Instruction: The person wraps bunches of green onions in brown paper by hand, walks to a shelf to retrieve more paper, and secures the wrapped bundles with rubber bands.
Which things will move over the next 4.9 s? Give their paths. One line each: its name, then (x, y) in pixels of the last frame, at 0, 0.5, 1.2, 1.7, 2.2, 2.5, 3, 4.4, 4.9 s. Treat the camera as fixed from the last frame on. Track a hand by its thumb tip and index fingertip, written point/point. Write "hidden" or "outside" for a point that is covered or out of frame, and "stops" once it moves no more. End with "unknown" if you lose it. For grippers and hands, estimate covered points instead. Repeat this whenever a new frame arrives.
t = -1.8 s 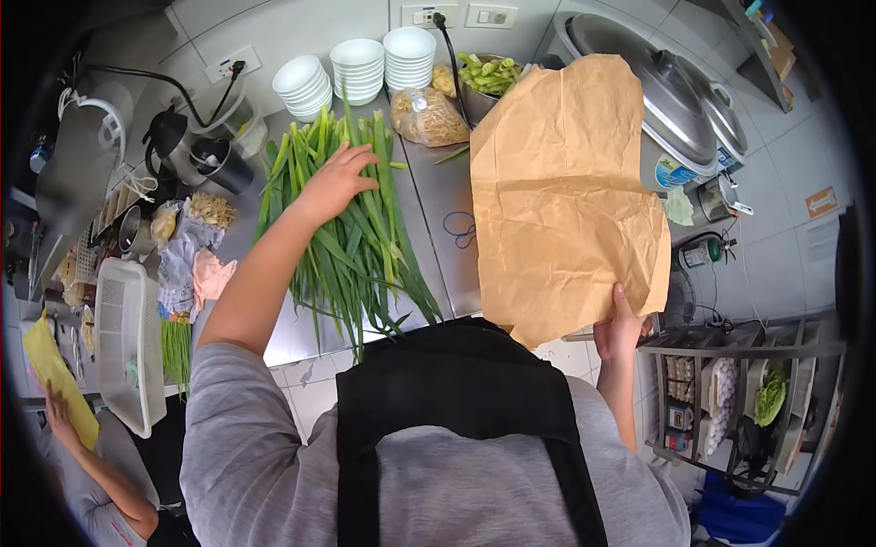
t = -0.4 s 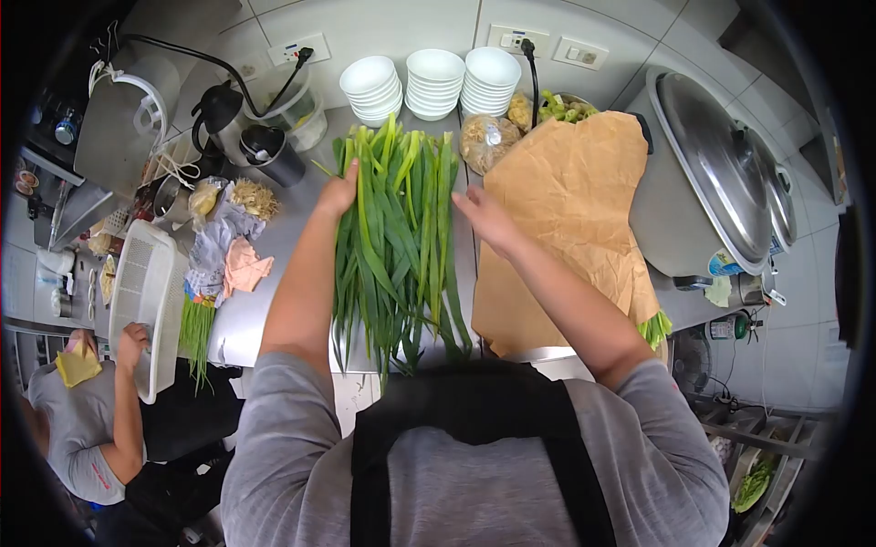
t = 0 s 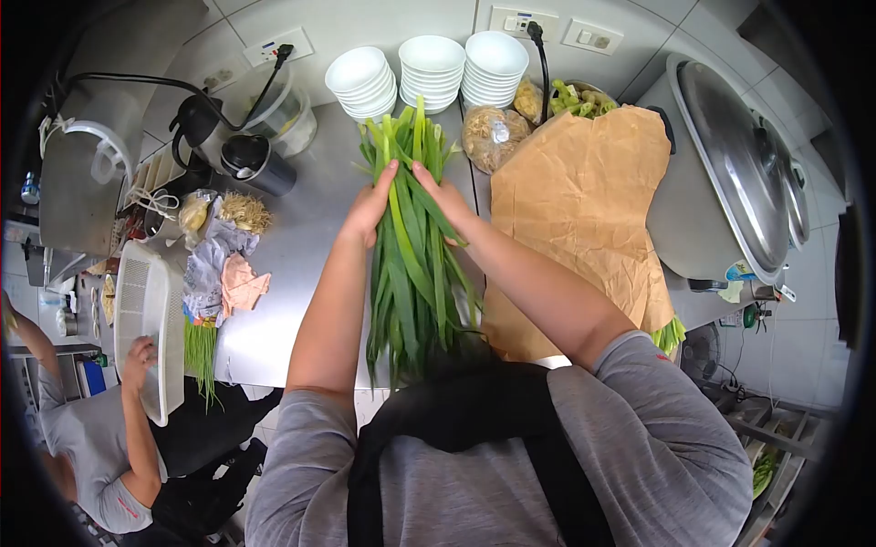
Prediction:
bunch of green onions: (411, 232) (360, 239) (590, 304) (510, 306) (509, 311) (505, 297) (495, 295) (491, 258) (494, 249)
brown paper sheet: (578, 226) (578, 226) (578, 226) (530, 230) (513, 223) (514, 228) (506, 235) (511, 219) (507, 215)
left hand: (392, 157)/(399, 179) (311, 182)/(333, 177) (625, 315)/(626, 285) (548, 302)/(550, 279) (556, 293)/(549, 231) (527, 376)/(533, 363) (517, 355)/(518, 351) (502, 249)/(498, 249) (454, 233)/(455, 222)
right hand: (412, 156)/(406, 174) (343, 218)/(380, 155) (603, 309)/(589, 290) (509, 324)/(495, 309) (531, 339)/(526, 353) (548, 337)/(553, 341) (567, 324)/(571, 278) (548, 295)/(548, 258) (548, 298)/(539, 255)

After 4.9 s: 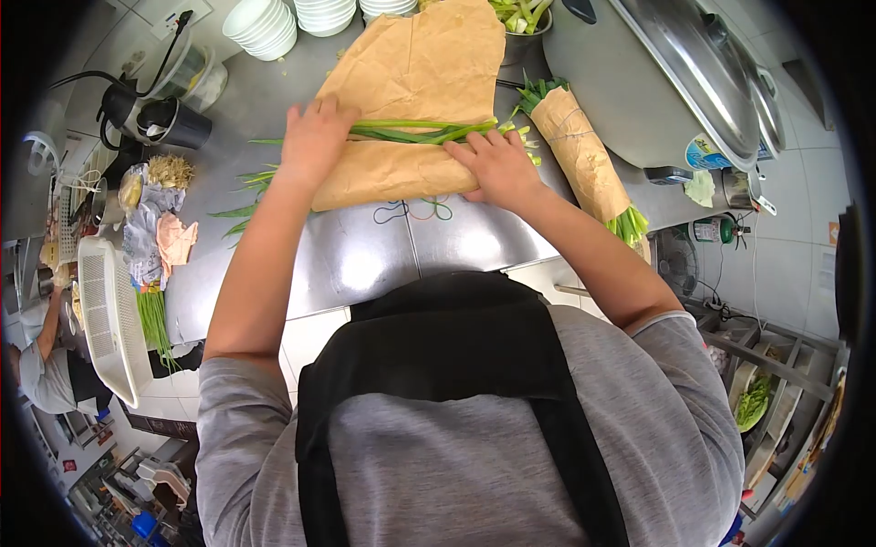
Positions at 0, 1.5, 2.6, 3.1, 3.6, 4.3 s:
bunch of green onions: (397, 144) (374, 171) (375, 163) (357, 189) (330, 200) (327, 202)
brown paper sheet: (411, 109) (401, 109) (397, 105) (351, 132) (337, 149) (334, 150)
left hand: (351, 134)/(351, 124) (412, 190)/(424, 138) (329, 113)/(309, 116) (279, 101)/(270, 90) (357, 216)/(345, 164) (323, 229)/(300, 183)
right hand: (471, 190)/(451, 143) (468, 186)/(442, 145) (445, 166)/(435, 126) (403, 195)/(389, 153) (397, 203)/(381, 157) (395, 204)/(371, 158)

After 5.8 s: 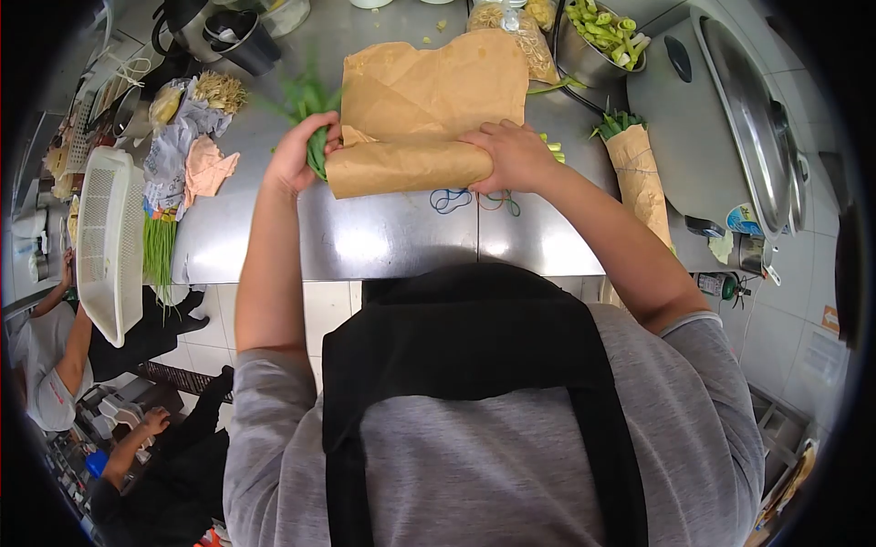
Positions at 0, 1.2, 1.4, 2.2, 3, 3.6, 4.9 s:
bunch of green onions: (411, 161) (440, 165) (441, 166) (441, 161) (427, 161) (433, 158) (438, 140)
left hand: (316, 104)/(326, 115) (446, 175)/(416, 148) (449, 189)/(415, 146) (421, 189)/(413, 146) (314, 162)/(327, 149) (368, 134)/(365, 141) (379, 105)/(372, 119)
right hand: (477, 185)/(462, 138) (478, 190)/(466, 138) (476, 186)/(462, 141) (427, 186)/(428, 151) (423, 188)/(421, 145) (420, 183)/(424, 146) (419, 169)/(412, 127)

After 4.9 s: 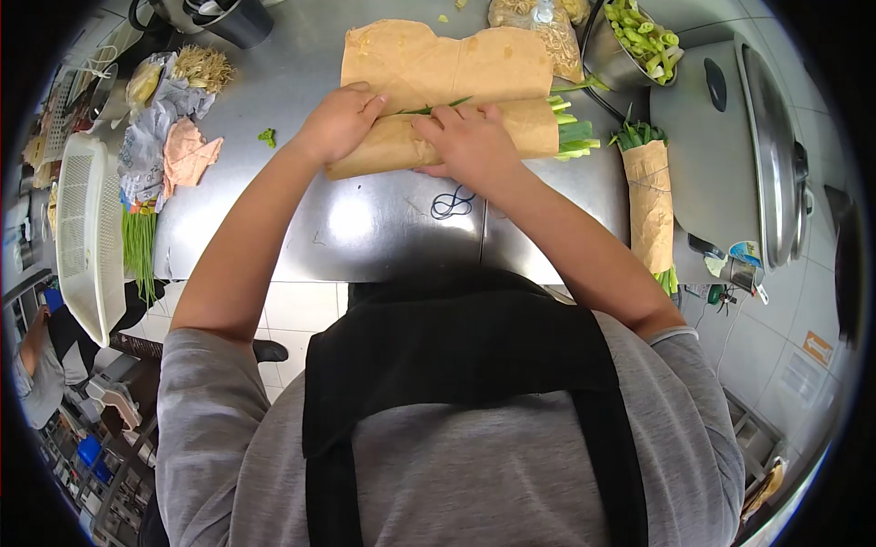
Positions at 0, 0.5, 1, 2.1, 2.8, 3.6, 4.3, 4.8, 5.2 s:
bunch of green onions: (449, 137) (457, 128) (451, 124) (453, 105) (459, 88) (292, 131) (373, 200) (376, 195) (378, 192)
brown paper sheet: (446, 103) (454, 96) (450, 104) (453, 102) (459, 88) (292, 131) (373, 200) (376, 195) (378, 192)
blue rubber band: (452, 205) (452, 205) (452, 205) (452, 205) (452, 205) (452, 205) (461, 224) (493, 206) (519, 222)
left hand: (385, 92)/(375, 105) (403, 128)/(391, 103) (406, 159)/(392, 98) (448, 117)/(426, 71) (436, 36)/(421, 34) (318, 96)/(307, 62) (401, 167)/(374, 151) unknown
right hand: (425, 167)/(421, 120) (420, 151)/(419, 111) (423, 131)/(433, 87) (472, 139)/(475, 80) (465, 119)/(465, 82) (480, 198)/(490, 179) (478, 214)/(487, 202) (494, 203)/(501, 205) (482, 352)/(479, 347)

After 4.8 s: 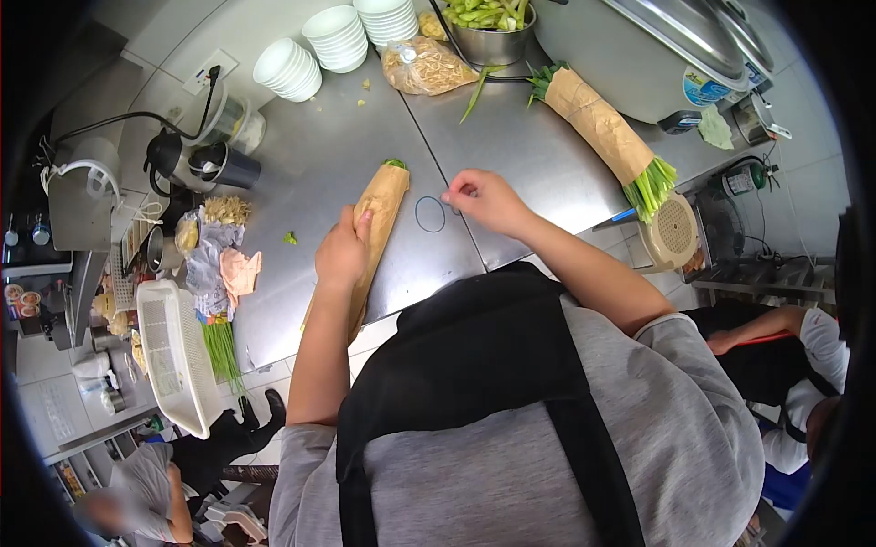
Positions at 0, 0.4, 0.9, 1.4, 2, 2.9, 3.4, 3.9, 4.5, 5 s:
bunch of green onions: (367, 240) (368, 236) (366, 174) (310, 135) (487, 177) (513, 93) (529, 46) (480, 157) (235, 151) (496, 146)
brown paper sheet: (367, 240) (368, 236) (365, 182) (326, 172) (523, 197) (516, 104) (529, 46) (480, 157) (240, 159) (496, 146)
blue rubber band: (450, 202) (444, 194) (430, 173) (445, 166) (472, 132) (576, 310) (350, 75) (428, 162) (231, 146) (401, 114)
right hand: (445, 198)/(453, 197) (473, 305)/(470, 303) (385, 217)/(319, 140) (358, 236)/(329, 64) (462, 209)/(418, 126) (550, 108)/(507, 28) (561, 59)/outside (541, 206)/(530, 150) (571, 73)/(446, 29) (612, 211)/(597, 136)

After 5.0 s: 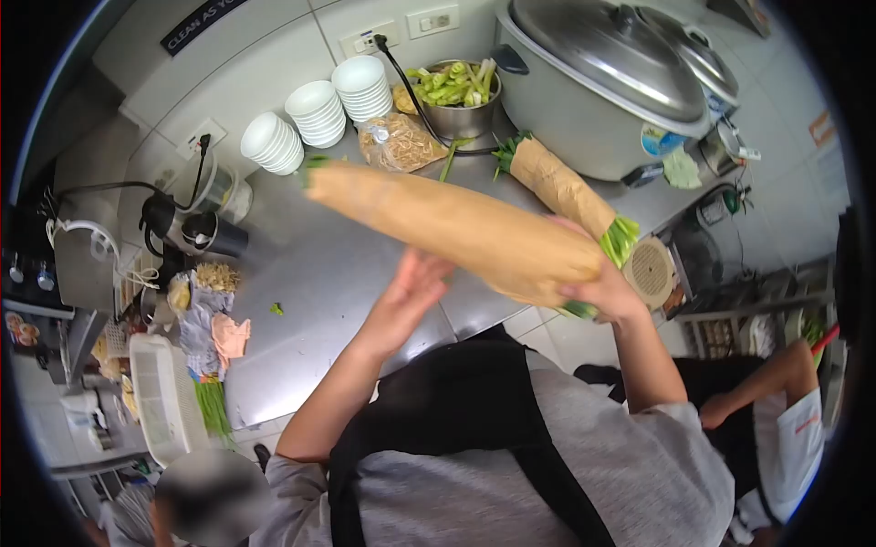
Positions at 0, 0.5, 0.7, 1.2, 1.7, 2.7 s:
bunch of green onions: (458, 230) (544, 226) (546, 223) (539, 225) stops
brown paper sheet: (458, 230) (544, 226) (546, 223) (539, 225) stops
blue rubber band: (372, 202) (514, 194) (517, 191) (509, 195) stops
blue rubber band: (404, 290) (404, 290) (404, 290) (409, 254) (409, 253) (480, 228)
green rubber band: (451, 262) (451, 262) (451, 262) (451, 262) (448, 261) (484, 243)
orange rubber band: (440, 272) (440, 272) (440, 272) (440, 272) (447, 270) (481, 250)
left hand: (411, 258)/(411, 224) (372, 297)/(362, 274) (388, 288)/(384, 274) (405, 251)/(401, 242) (433, 266)/(426, 259) (229, 335)/(223, 334)
right hand: (559, 292)/(549, 217) (580, 286)/(608, 250) (588, 282)/(618, 240) (447, 261)/(448, 250) (450, 266)/(448, 250) (479, 238)/(476, 222)

